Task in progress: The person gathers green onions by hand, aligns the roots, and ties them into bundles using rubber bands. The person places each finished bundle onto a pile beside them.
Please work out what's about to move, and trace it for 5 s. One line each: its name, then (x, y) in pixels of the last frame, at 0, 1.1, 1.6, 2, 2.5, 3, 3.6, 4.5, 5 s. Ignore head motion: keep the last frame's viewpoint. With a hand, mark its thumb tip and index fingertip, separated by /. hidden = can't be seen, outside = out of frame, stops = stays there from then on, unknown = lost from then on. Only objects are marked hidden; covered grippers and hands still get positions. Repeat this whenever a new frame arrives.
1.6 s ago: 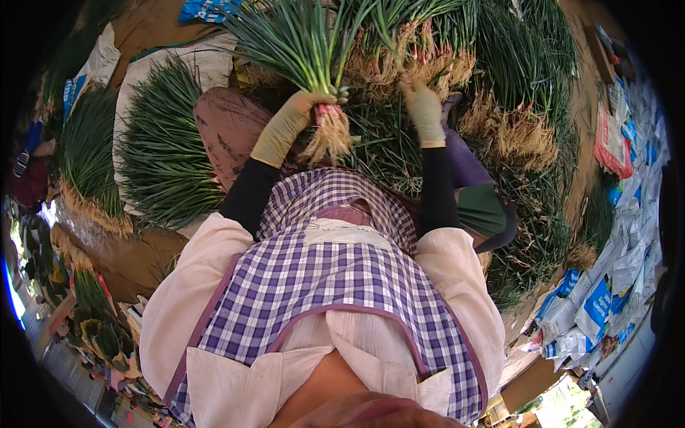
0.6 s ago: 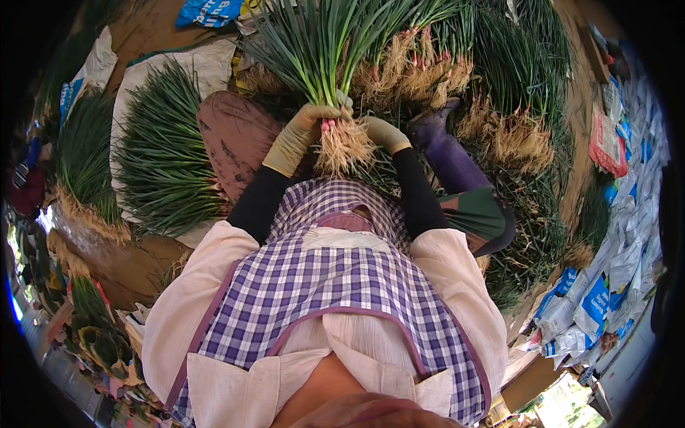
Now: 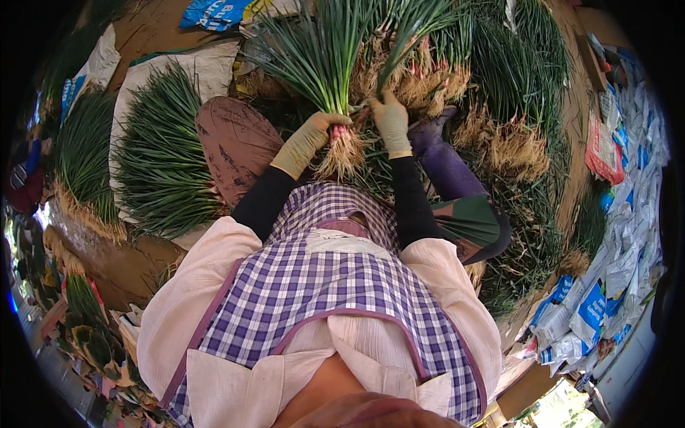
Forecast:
large bunch of green onions: (336, 98) (316, 74) (342, 87) (342, 93) (319, 79) (315, 71) (334, 78) (347, 79) (345, 100)
left hand: (343, 119)/(347, 116) (329, 93)/(344, 82) (348, 106)/(356, 101) (356, 109)/(359, 111) (327, 100)/(342, 83) (318, 91)/(326, 82) (341, 93)/(355, 84) (352, 107)/(358, 108) (344, 123)/(356, 113)
right hand: (375, 96)/(381, 92) (403, 63)/(410, 62) (377, 94)/(377, 97) (381, 89)/(375, 92) (368, 128)/(364, 121) (383, 50)/(387, 48) (410, 107)/(416, 104) (374, 75)/(370, 78) (389, 122)/(383, 124)

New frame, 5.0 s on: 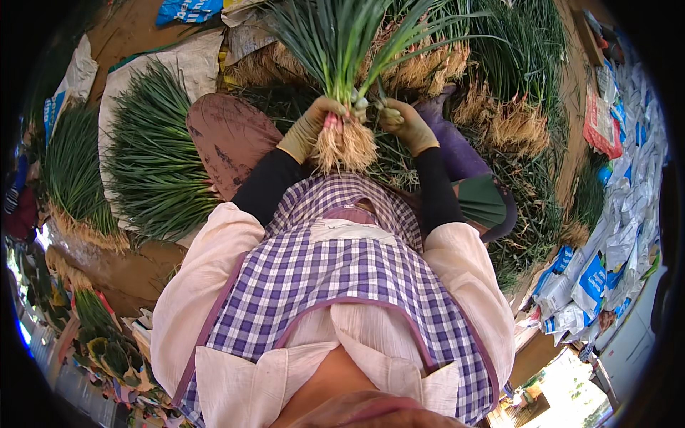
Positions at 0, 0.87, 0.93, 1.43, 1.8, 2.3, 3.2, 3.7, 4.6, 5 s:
large bunch of green onions: (341, 83) (301, 9) (275, 3) (125, 118) (194, 182) (190, 178) hidden hidden hidden hidden
small bunch of green onions: hidden hidden hidden hidden hidden hidden (351, 52) (353, 69) (342, 70) (344, 58)
left hand: (344, 109)/(354, 97) (316, 24)/(327, 27) (291, 16)/(302, 17) (121, 128)/(124, 112) (203, 183)/(205, 177) (169, 190)/(171, 185) (351, 77)/(349, 75) (354, 89)/(357, 88) (336, 89)/(345, 94) (332, 79)/(346, 88)
right hand: (388, 103)/(383, 106) (451, 142)/(438, 128) (443, 142)/(434, 129) (249, 77)/(251, 85) (362, 91)/(356, 92) (383, 80)/(381, 71) (353, 61)/(361, 59) (376, 83)/(368, 84) (352, 74)/(343, 75) (350, 86)/(346, 93)

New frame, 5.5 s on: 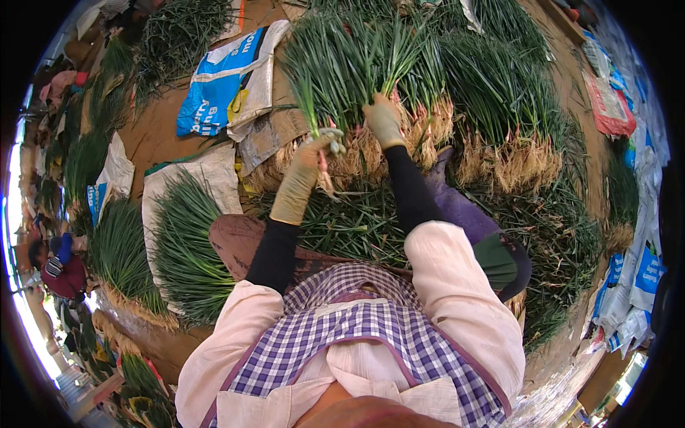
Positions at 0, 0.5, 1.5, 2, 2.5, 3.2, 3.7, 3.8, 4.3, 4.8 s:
small bunch of green onions: (312, 120) (365, 80) (317, 135) (350, 146) (341, 162) (299, 152) (290, 148) (287, 153) (287, 143) (301, 151)
loose green onion sprig: hidden hidden hidden hidden hidden hidden (411, 95) (424, 86) (494, 75) hidden
left hand: (331, 133)/(341, 135) (374, 99)/(362, 101) (313, 146)/(325, 143) (357, 160)/(361, 157) (351, 175)/(349, 170) (294, 154)/(306, 160) (302, 153)/(310, 154) (297, 157)/(303, 161) (295, 157)/(299, 153) (314, 177)/(320, 167)
right hand: (367, 105)/(375, 101) (391, 99)/(392, 102) (416, 126)/(414, 125) (362, 176)/(364, 176) (385, 153)/(378, 157) (381, 174)/(377, 183) (405, 112)/(404, 110) (417, 100)/(417, 100) (492, 77)/(488, 76) (442, 102)/(449, 99)

